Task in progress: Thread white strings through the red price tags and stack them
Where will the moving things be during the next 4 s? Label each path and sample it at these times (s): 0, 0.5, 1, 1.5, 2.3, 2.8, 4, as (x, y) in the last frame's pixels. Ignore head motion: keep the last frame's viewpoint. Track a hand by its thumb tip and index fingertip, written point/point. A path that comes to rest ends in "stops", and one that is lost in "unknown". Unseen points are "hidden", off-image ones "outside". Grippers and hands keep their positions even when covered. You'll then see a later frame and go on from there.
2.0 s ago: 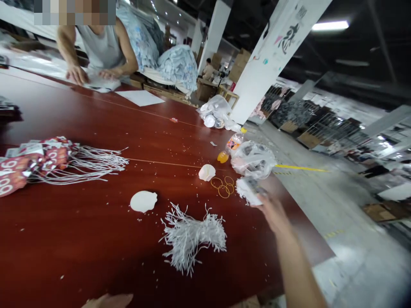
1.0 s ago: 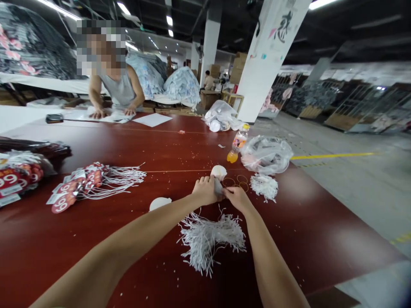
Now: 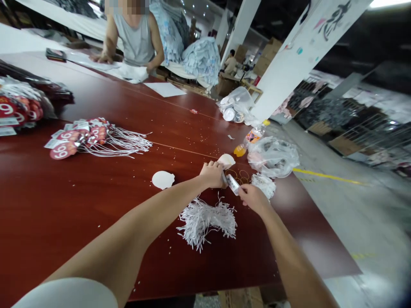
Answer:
thick stack of white labels: (224, 179) (216, 175) stops
thin stack of white labels: (233, 184) (138, 162) (132, 192) hidden hidden hidden (121, 194)
red price tag with white back: hidden hidden hidden hidden (173, 183) (150, 182) (141, 225)
white string: hidden hidden hidden hidden (136, 231) (141, 205) (144, 202)
left hand: (228, 186)/(223, 165) (143, 176)/(153, 177) (130, 201)/(134, 187) (155, 192)/(162, 175) (171, 189)/(171, 183) (152, 184)/(151, 184) (123, 210)/(125, 196)
right hand: (237, 189)/(241, 196) (176, 220)/(175, 224) (174, 219)/(176, 217) (199, 210)/(199, 214) (135, 232)/(139, 231) (148, 203)/(143, 215) (142, 205)/(140, 208)

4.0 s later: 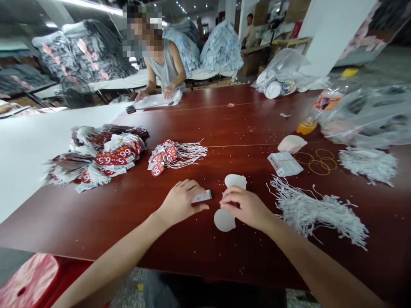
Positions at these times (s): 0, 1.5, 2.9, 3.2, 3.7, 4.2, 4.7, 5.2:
red price tag with white back: (225, 220) (225, 220) (177, 186) hidden hidden hidden hidden hidden
red price tag with white back: hidden hidden hidden hidden (235, 184) (238, 183) (228, 199) (231, 209)
white string: (223, 202) (226, 207) (197, 178) (175, 168) hidden hidden hidden hidden
single white label: hidden (219, 200) (169, 195) hidden hidden hidden hidden hidden
left hand: (210, 210)/(207, 198) (218, 198)/(219, 197) (168, 188)/(178, 182) (163, 167)/(152, 158) (173, 158)/(168, 150) (240, 184)/(240, 185) (224, 195)/(225, 194) (229, 208)/(228, 205)
right hand: (224, 205)/(222, 207) (227, 198)/(230, 208) (224, 169)/(223, 163) (183, 162)/(182, 157) (269, 188)/(272, 190) (257, 204)/(260, 210) (236, 197)/(243, 207) (233, 198)/(232, 199)

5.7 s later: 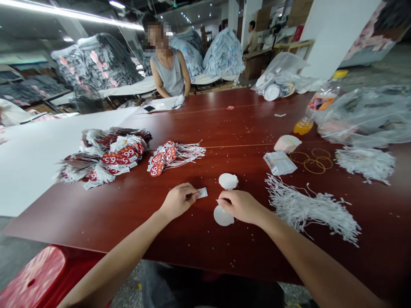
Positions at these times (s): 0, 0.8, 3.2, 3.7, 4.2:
single white label: (201, 192) (210, 198) hidden hidden hidden
left hand: (197, 195)/(199, 196) (214, 197)/(216, 196) (233, 186)/(228, 181) unknown
right hand: (222, 202)/(223, 208) (221, 193)/(223, 197) unknown

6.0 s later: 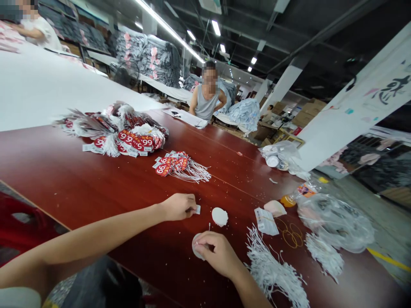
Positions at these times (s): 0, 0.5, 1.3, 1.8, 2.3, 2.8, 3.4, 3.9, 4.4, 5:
red price tag with white back: (198, 246) (198, 246) (198, 246) (198, 246) (214, 256) (166, 173) hidden hidden hidden hidden
red price tag with white back: (220, 216) (220, 216) (220, 216) (220, 216) (220, 216) (220, 216) (220, 216) (221, 220) (216, 211) (208, 222)
white string: (209, 228) (202, 233) (218, 235) (216, 229) (229, 249) (179, 180) hidden hidden hidden hidden
white string: hidden hidden hidden hidden hidden hidden hidden hidden (217, 247) (211, 237)
single white label: hidden (197, 213) (209, 209) (210, 222) hidden hidden hidden hidden hidden hidden
left hand: (193, 212)/(195, 213) (194, 217)/(198, 214) (209, 208)/(207, 210) (213, 222)/(215, 222) (211, 266)/(215, 254) (160, 174)/(158, 167) (180, 163)/(174, 152) (221, 227)/(228, 219) (217, 215)/(221, 217) (214, 221)/(215, 222)
right hand: (198, 247)/(195, 254) (205, 235)/(201, 237) (219, 228)/(216, 236) (219, 223)/(220, 235) (254, 237)/(251, 248) (198, 182)/(196, 178) (248, 239)/(248, 238) (234, 231)/(233, 235) (215, 230)/(214, 238) (221, 227)/(221, 235)

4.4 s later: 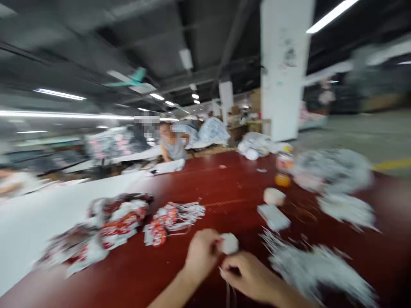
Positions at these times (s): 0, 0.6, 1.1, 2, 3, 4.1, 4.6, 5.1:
red price tag with white back: (218, 244) (212, 264) (218, 270) (217, 274) (218, 290) hidden hidden hidden
white string: (228, 289) (221, 280) (229, 289) (228, 272) (220, 265) hidden hidden hidden
left hand: (217, 249)/(222, 249) (213, 259)/(215, 259) (212, 266)/(214, 265) (221, 290)/(217, 269) (213, 262)/(214, 260) (168, 224)/(157, 217) (202, 227)/(210, 230) (209, 230)/(217, 224)
right hand: (217, 269)/(221, 279) (226, 260)/(229, 270) (222, 262)/(226, 274) (222, 261)/(223, 265) (222, 257)/(226, 269) (187, 214)/(187, 212) (216, 240)/(212, 229) (212, 255)/(211, 224)

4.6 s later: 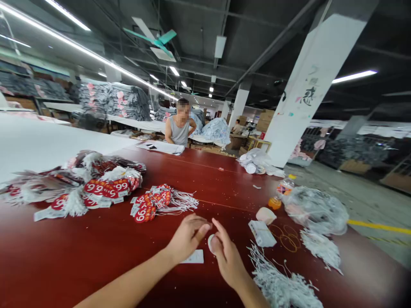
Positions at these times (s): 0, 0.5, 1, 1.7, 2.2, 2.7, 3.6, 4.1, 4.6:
red price tag with white back: (211, 243) (211, 243) (211, 243) (211, 243) (211, 243) (218, 245) (211, 247) (214, 255) (210, 271)
white string: hidden hidden hidden hidden hidden hidden (221, 254) (215, 262) (221, 262)
left hand: (206, 223)/(210, 228) (213, 228)/(218, 224) (211, 229)/(218, 224) (209, 228)/(218, 226) (217, 242)/(219, 243) (219, 254)/(220, 242) (208, 243)/(204, 244) (210, 254)/(211, 251) (208, 285)/(211, 273)
right hand: (215, 239)/(212, 227) (205, 251)/(211, 222) (205, 254)/(210, 224) (205, 255)/(209, 225) (245, 241)/(245, 244) (246, 245)/(246, 247) (222, 253)/(221, 259) (220, 249)/(219, 257) (222, 257)/(223, 261)

